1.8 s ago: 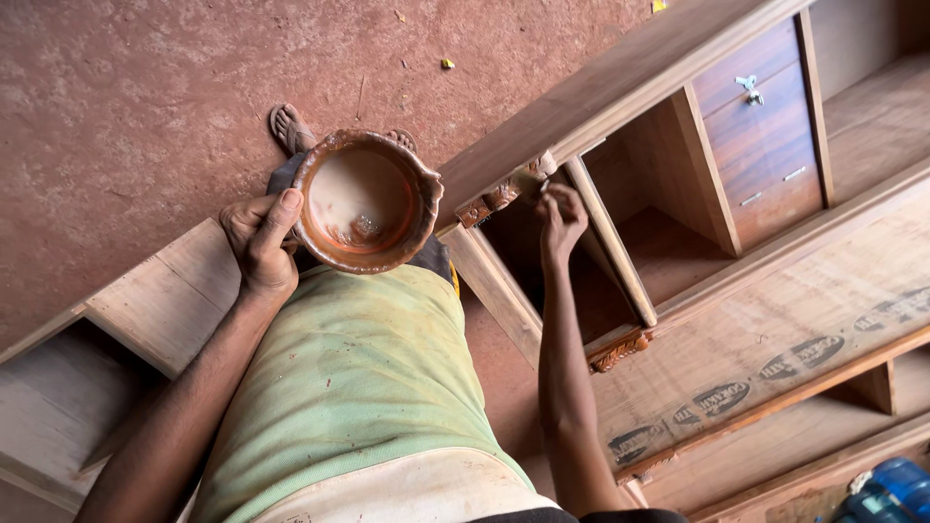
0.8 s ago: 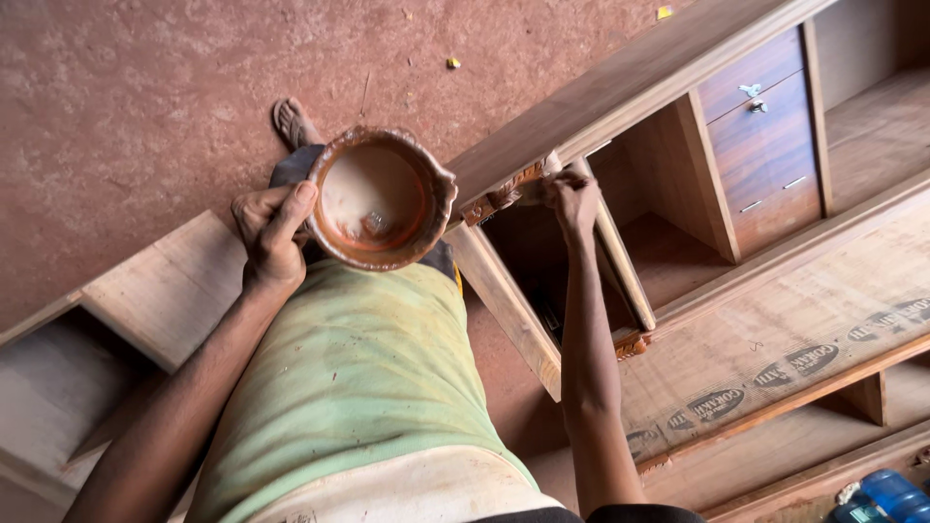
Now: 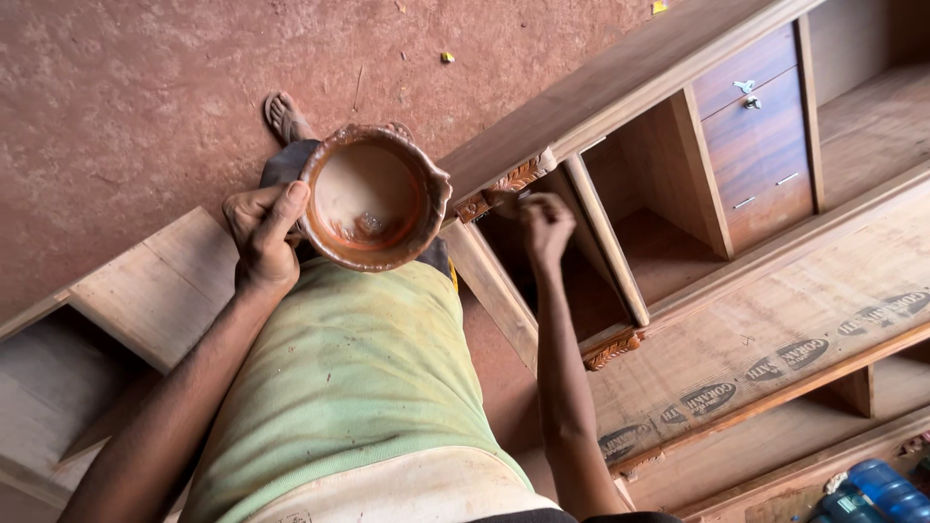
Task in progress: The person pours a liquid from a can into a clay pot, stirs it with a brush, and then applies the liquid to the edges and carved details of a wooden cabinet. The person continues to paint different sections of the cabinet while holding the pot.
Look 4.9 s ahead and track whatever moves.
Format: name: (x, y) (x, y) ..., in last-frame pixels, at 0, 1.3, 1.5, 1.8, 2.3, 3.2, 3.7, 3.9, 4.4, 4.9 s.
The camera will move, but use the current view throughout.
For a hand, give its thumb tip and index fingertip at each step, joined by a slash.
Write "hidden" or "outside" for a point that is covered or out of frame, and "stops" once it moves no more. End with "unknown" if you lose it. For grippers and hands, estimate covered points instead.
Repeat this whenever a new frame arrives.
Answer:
brown clay pot with spout: (371, 196) (377, 204) (372, 205) (368, 204) (381, 207) (385, 203) (380, 202) (383, 202) stops
small paintbrush with pale bristles: (514, 203) (578, 149) (574, 155) (583, 174) (557, 188) (541, 195) (538, 192) (535, 189) (550, 197) (538, 195)
left hand: (295, 181)/(294, 225) (306, 189)/(304, 229) (302, 191)/(300, 231) (296, 188)/(298, 227) (311, 188)/(318, 220) (316, 185)/(308, 228) (311, 187)/(301, 231) (312, 187)/(301, 229) (310, 191)/(305, 234) (317, 193)/(310, 236)
right hand: (532, 202)/(526, 197) (580, 153)/(582, 151) (579, 158)/(581, 152) (590, 163)/(591, 160) (581, 182)/(581, 178) (566, 190)/(565, 187) (542, 212)/(543, 204) (538, 211)/(538, 205) (541, 215)/(540, 210) (532, 219)/(531, 214)

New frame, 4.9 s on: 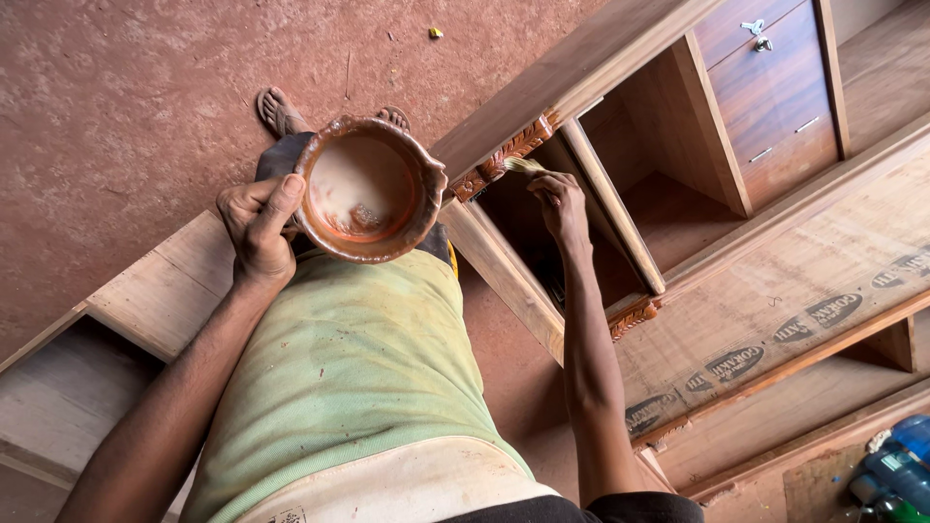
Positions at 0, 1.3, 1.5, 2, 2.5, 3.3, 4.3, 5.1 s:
brown clay pot with spout: (368, 189) (354, 184) (365, 178) (373, 169) (385, 176) (380, 179) (340, 165) (332, 176)
small paintbrush with pale bristles: (533, 169) (572, 162) (574, 159) (518, 209) (537, 181) (540, 188) (574, 114) (522, 166)
left hand: (290, 181)/(291, 227) (280, 162)/(271, 210) (287, 150)/(277, 197) (301, 146)/(289, 196) (319, 145)/(305, 194) (310, 148)/(302, 191) (254, 161)/(254, 215) (247, 176)/(265, 221)
right hand: (530, 195)/(528, 189) (584, 179)/(590, 174) (579, 173)/(585, 169) (525, 225)/(523, 217) (546, 190)/(546, 185) (534, 207)/(537, 201) (565, 144)/(560, 135) (538, 174)/(531, 170)

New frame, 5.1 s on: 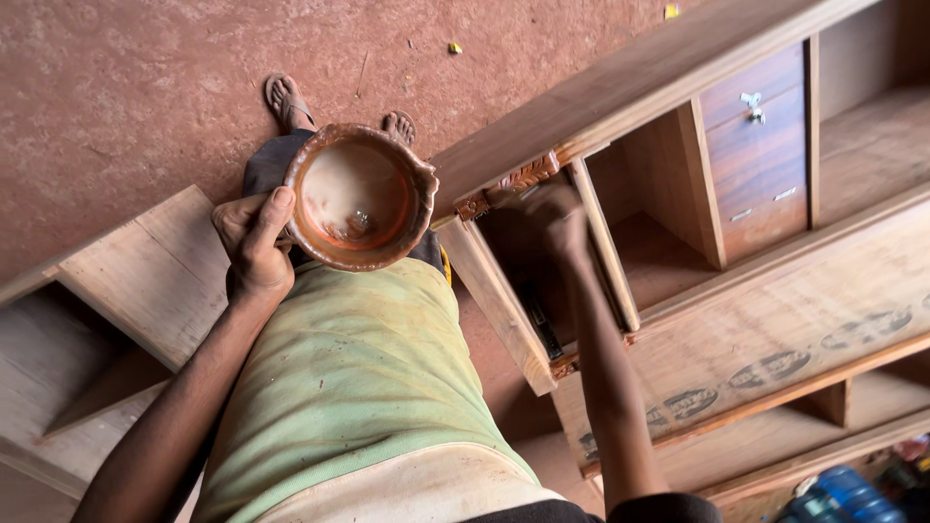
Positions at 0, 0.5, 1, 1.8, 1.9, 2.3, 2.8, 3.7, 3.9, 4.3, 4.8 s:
brown clay pot with spout: (359, 198) (373, 198) (388, 191) (380, 206) (385, 206) (377, 198) (387, 169) outside outside outside outside
small paintbrush with pale bristles: (529, 200) (555, 179) (581, 178) (607, 153) (648, 131) (606, 146) (589, 164) (702, 95) (630, 128) (732, 77) (613, 150)
left hand: (278, 189)/(286, 232) (297, 186)/(292, 235) (314, 182)/(303, 230) (314, 191)/(297, 238) (315, 191)/(299, 237) (306, 183)/(294, 233) (315, 154)/(300, 204) outside outside outside outside
right hand: (543, 211)/(537, 207) (559, 200)/(548, 200) (554, 206)/(546, 203) (610, 174)/(609, 161) (626, 163)/(624, 148) (621, 148)/(621, 140) (611, 162)/(610, 156) (691, 120)/(685, 117) (630, 142)/(620, 139) (745, 93)/(738, 86) (602, 162)/(597, 150)

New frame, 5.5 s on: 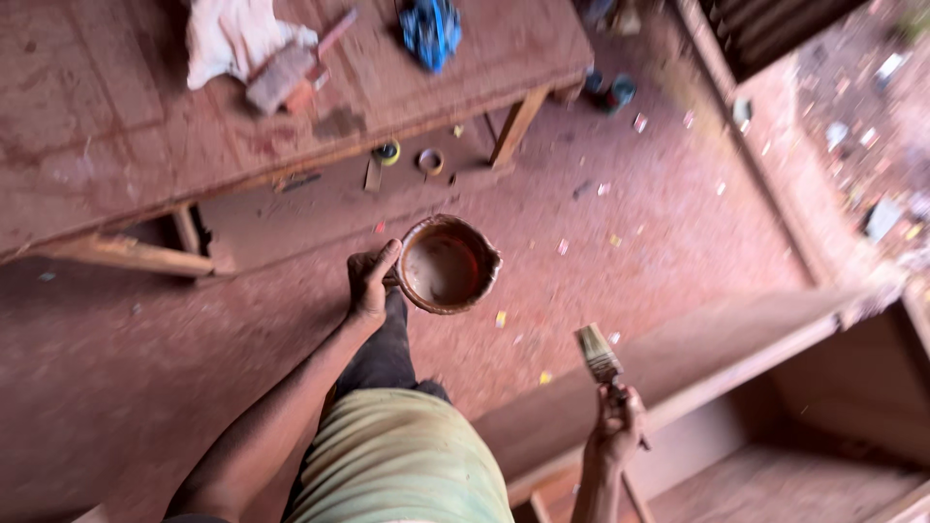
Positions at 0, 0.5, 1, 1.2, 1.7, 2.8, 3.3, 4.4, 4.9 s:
brown clay pot with spout: (448, 264) (409, 77) (394, 71) (394, 68) (395, 66) (392, 57) (391, 53) (396, 56) (397, 57)
small paintbrush with pale bristles: (606, 368) (561, 154) (516, 82) (523, 83) (485, 34) stops
left hand: (393, 244)/(395, 271) (362, 69)/(372, 73) (345, 48)/(354, 70) (345, 47)/(354, 69) (348, 45)/(354, 76) (349, 49)/(362, 85) (346, 44)/(359, 86) (353, 54)/(366, 98) (352, 53)/(364, 97)
right hand: (636, 401)/(629, 390) (588, 189)/(581, 176) (546, 98)/(536, 94) (530, 109)/(518, 109) (419, 55)/(412, 50) (416, 51)/(406, 60) (401, 81)/(387, 79) (412, 79)/(399, 64) (405, 83)/(393, 71)

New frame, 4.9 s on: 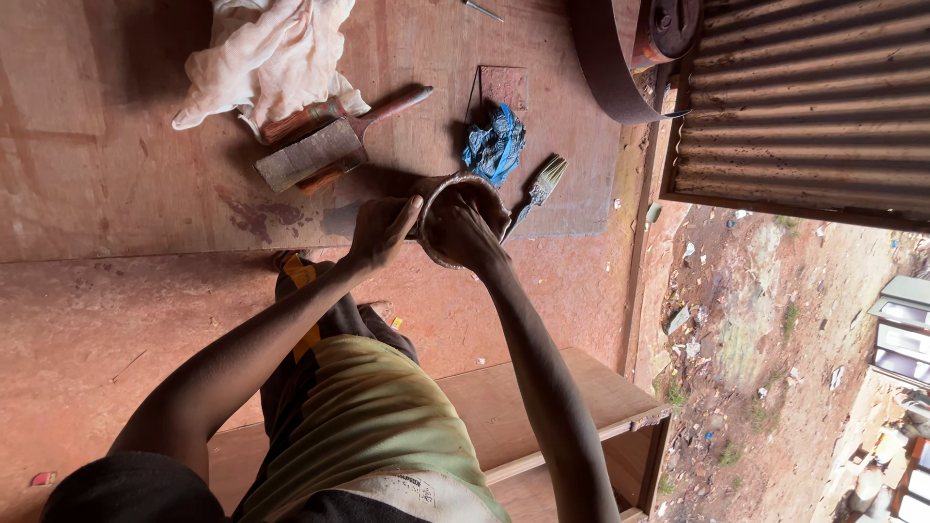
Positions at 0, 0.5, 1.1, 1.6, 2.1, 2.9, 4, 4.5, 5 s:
right hand: (445, 217)/(438, 194) (443, 220)/(437, 197) (448, 231)/(440, 209) (448, 229)/(441, 205) (448, 228)/(444, 196) (450, 245)/(446, 218) (454, 238)/(441, 201) (458, 247)/(456, 198) (461, 237)/(459, 200)

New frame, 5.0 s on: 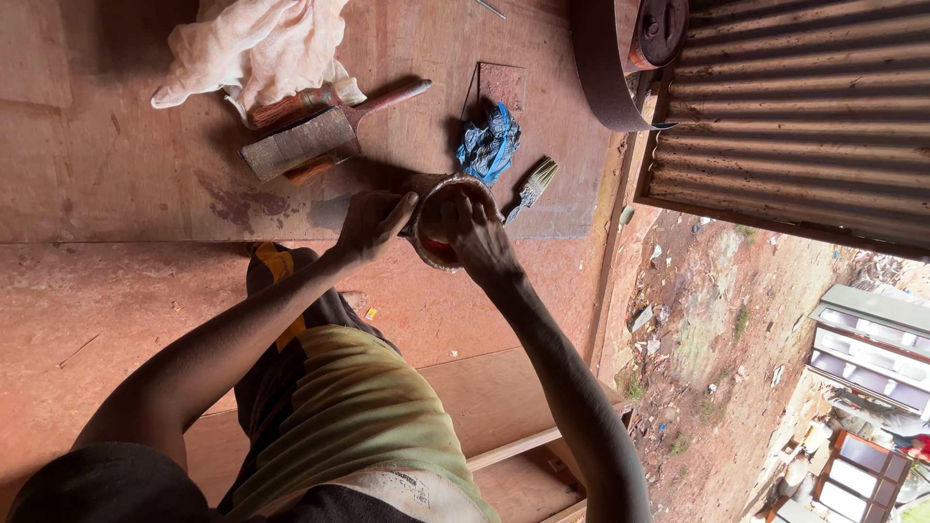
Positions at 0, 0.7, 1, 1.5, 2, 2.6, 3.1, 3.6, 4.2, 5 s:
right hand: (449, 234)/(450, 198) (444, 236)/(437, 215) (438, 242)/(446, 224) (450, 230)/(443, 206) (458, 241)/(456, 197) (454, 233)/(461, 201) (442, 238)/(443, 202) (469, 229)/(473, 209) (449, 237)/(443, 204) (464, 215)/(470, 211)

